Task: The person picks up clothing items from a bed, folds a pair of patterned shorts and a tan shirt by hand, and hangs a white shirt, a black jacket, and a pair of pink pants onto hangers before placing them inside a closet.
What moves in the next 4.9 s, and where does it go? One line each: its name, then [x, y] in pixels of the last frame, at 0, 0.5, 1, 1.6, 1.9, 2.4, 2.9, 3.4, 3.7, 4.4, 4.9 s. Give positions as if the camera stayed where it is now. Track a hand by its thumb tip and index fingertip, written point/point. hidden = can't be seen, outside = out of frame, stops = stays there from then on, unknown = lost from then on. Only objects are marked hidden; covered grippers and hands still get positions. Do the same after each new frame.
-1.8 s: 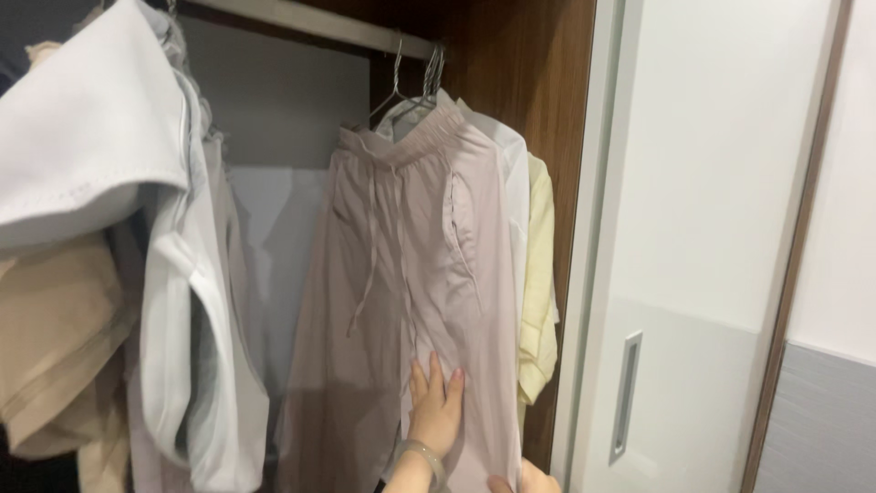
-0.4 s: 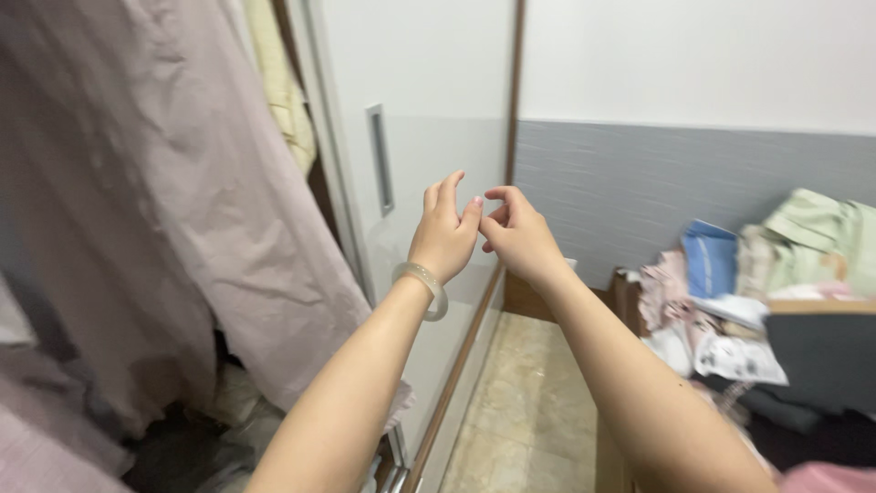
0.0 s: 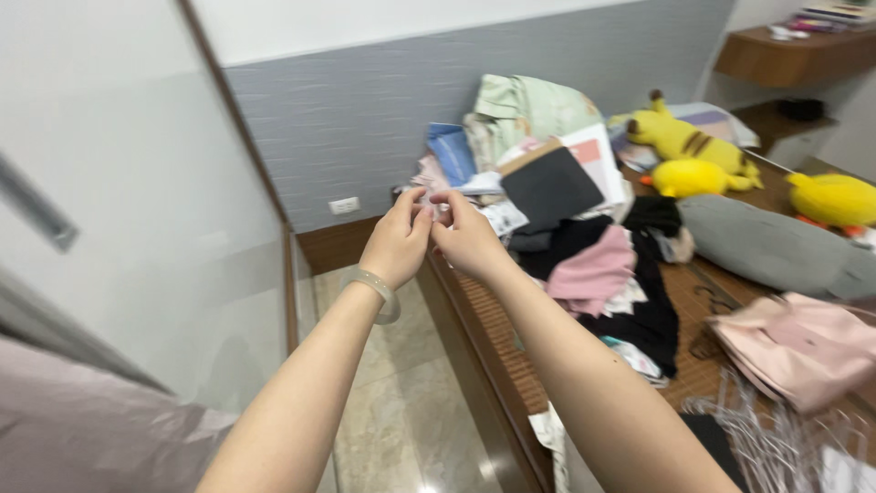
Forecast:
black jacket: [646, 308] [646, 308] [646, 308] [646, 308] [646, 308] [646, 308] [646, 308] [659, 302] [667, 288] [835, 138] [802, 147]
left hand: [427, 209]/[424, 189] [621, 238]/[626, 230] [604, 236]/[606, 226] [565, 237]/[569, 227] [571, 260]/[578, 244] [590, 255]/[592, 219] [605, 256]/[620, 220] [606, 258]/[612, 226] [603, 250]/[610, 223] [668, 256]/[675, 210] [692, 193]/[697, 185]
right hand: [432, 224]/[433, 203] [622, 249]/[619, 239] [621, 245]/[621, 246] [590, 273]/[596, 275] [604, 298]/[613, 300] [626, 338]/[637, 339] [638, 363]/[671, 369] [642, 351]/[658, 360] [655, 339]/[657, 343] outside outside

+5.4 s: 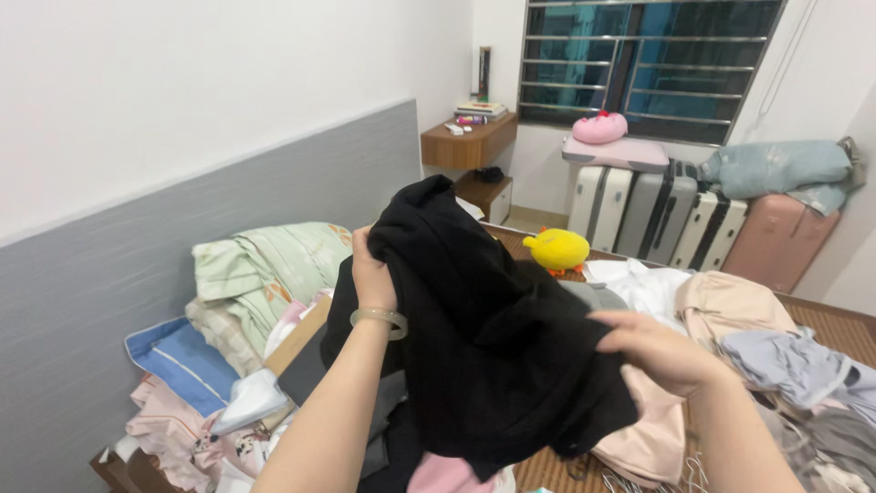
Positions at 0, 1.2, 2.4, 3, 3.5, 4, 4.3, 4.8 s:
black jacket: [479, 336] outside hidden hidden hidden outside outside outside
left hand: [396, 240]/[383, 233] [107, 474]/[119, 455] unknown
right hand: [603, 346]/[573, 330] [387, 322]/[350, 257] unknown

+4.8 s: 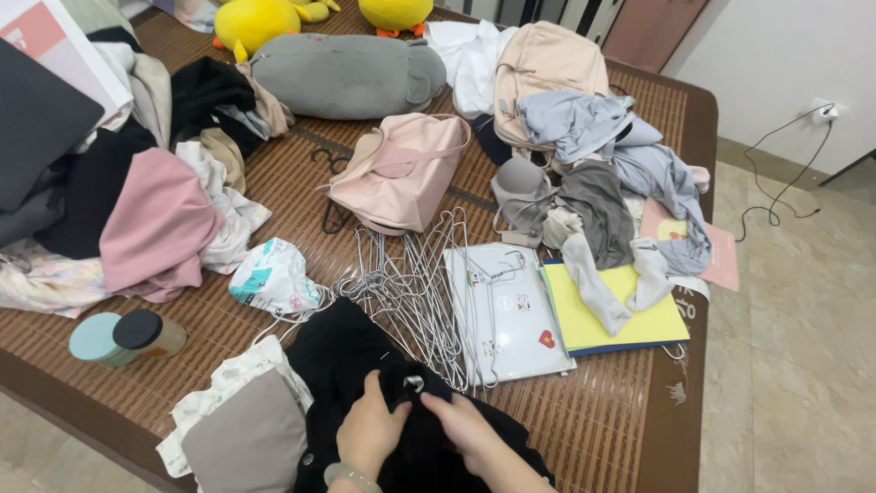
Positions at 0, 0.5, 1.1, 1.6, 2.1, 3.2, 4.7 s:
black jacket: [411, 438] [436, 418] [442, 417] [435, 421] [389, 391] outside hidden
silver wire hanger: [479, 288] [479, 288] [496, 292] [504, 297] [541, 231] [365, 391] hidden
left hand: [409, 407]/[373, 374] [423, 373]/[405, 347] [425, 375]/[408, 355] [421, 375]/[402, 358] [387, 327]/[388, 312] [49, 190]/[61, 144] unknown
right hand: [429, 398]/[424, 402] [458, 360]/[464, 354] [502, 338]/[523, 331] [539, 313]/[542, 317] [534, 312]/[539, 291] [332, 453]/[317, 417] [352, 325]/[302, 265]

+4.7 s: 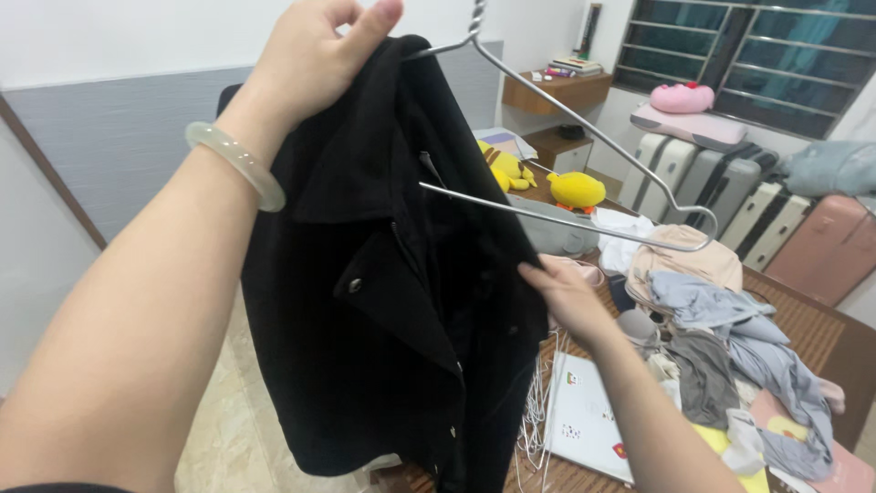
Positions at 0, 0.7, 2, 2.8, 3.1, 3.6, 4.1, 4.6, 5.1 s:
black jacket: [390, 288] [253, 281] outside outside outside outside outside outside hidden
silver wire hanger: [500, 137] [192, 114] outside outside outside outside outside hidden hidden
left hand: [394, 10]/[355, 58] [85, 45]/[25, 86] outside outside outside outside outside unknown
right hand: [522, 268]/[509, 258] [412, 84]/[438, 112] [36, 159]/[21, 135] [69, 95]/[62, 78] [50, 87]/[41, 70] [73, 80]/[76, 75] outside/[9, 65] outside unknown

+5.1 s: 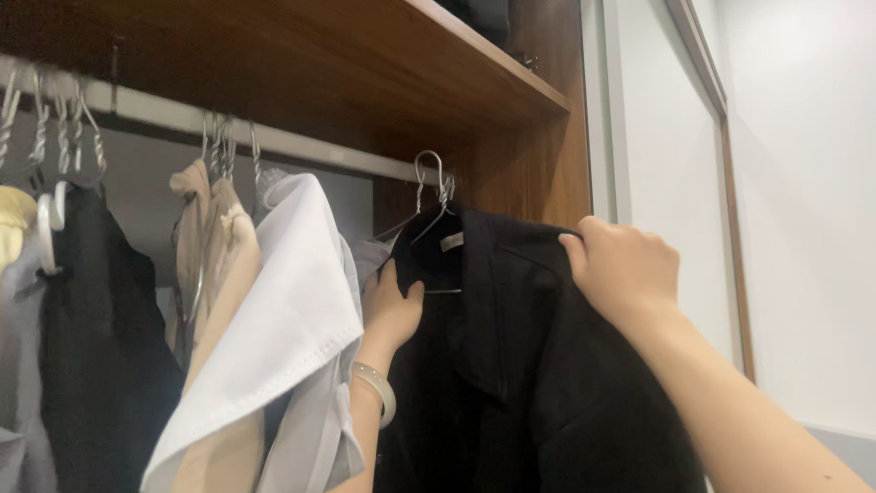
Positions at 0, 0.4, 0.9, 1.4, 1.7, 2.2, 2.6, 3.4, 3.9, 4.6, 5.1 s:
black jacket: [527, 370] [464, 329] [472, 326] [462, 321] [460, 323] [441, 338] [451, 342] [452, 335] [449, 349] [505, 394] [505, 394]
silver wire hanger: [442, 226] [442, 199] [437, 206] [429, 190] [429, 190] [429, 190] [429, 190] [451, 213] [470, 231] [470, 231] hidden
left hand: [418, 285]/[391, 259] [432, 273]/[399, 245] [423, 274]/[391, 247] [386, 342]/[353, 296] [356, 356]/[349, 335] [341, 387]/[337, 373] [454, 331]/[410, 305] [474, 329]/[429, 302] [456, 455]/[439, 427] [615, 422]/[617, 420] outside
right hand: [567, 236]/[590, 250] [526, 230]/[537, 244] [510, 230]/[523, 240] [498, 268]/[517, 210] [510, 255]/[526, 210] [510, 385]/[533, 315] [494, 323]/[531, 278] [505, 253]/[505, 258] [497, 402]/[531, 338] [618, 434]/[607, 419] outside

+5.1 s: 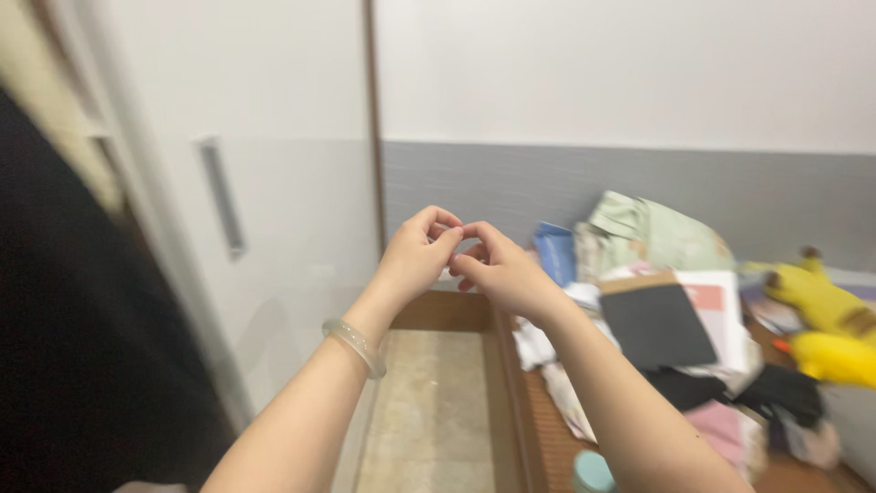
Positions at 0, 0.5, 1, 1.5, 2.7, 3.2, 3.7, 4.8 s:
pink pants: [714, 435] [714, 435] [714, 435] [680, 432] outside [861, 227] [710, 224] [490, 285]
left hand: [455, 233]/[456, 231] [803, 384]/[804, 378] [697, 437]/[699, 420] [655, 446]/[651, 432] [768, 433]/[733, 374] [837, 208]/[851, 206] [695, 310]/[671, 269] [475, 191]/[505, 211]
right hand: [453, 260]/[454, 240] [809, 402]/[804, 394] [758, 472]/[761, 478] [702, 456]/[738, 475] outside unknown

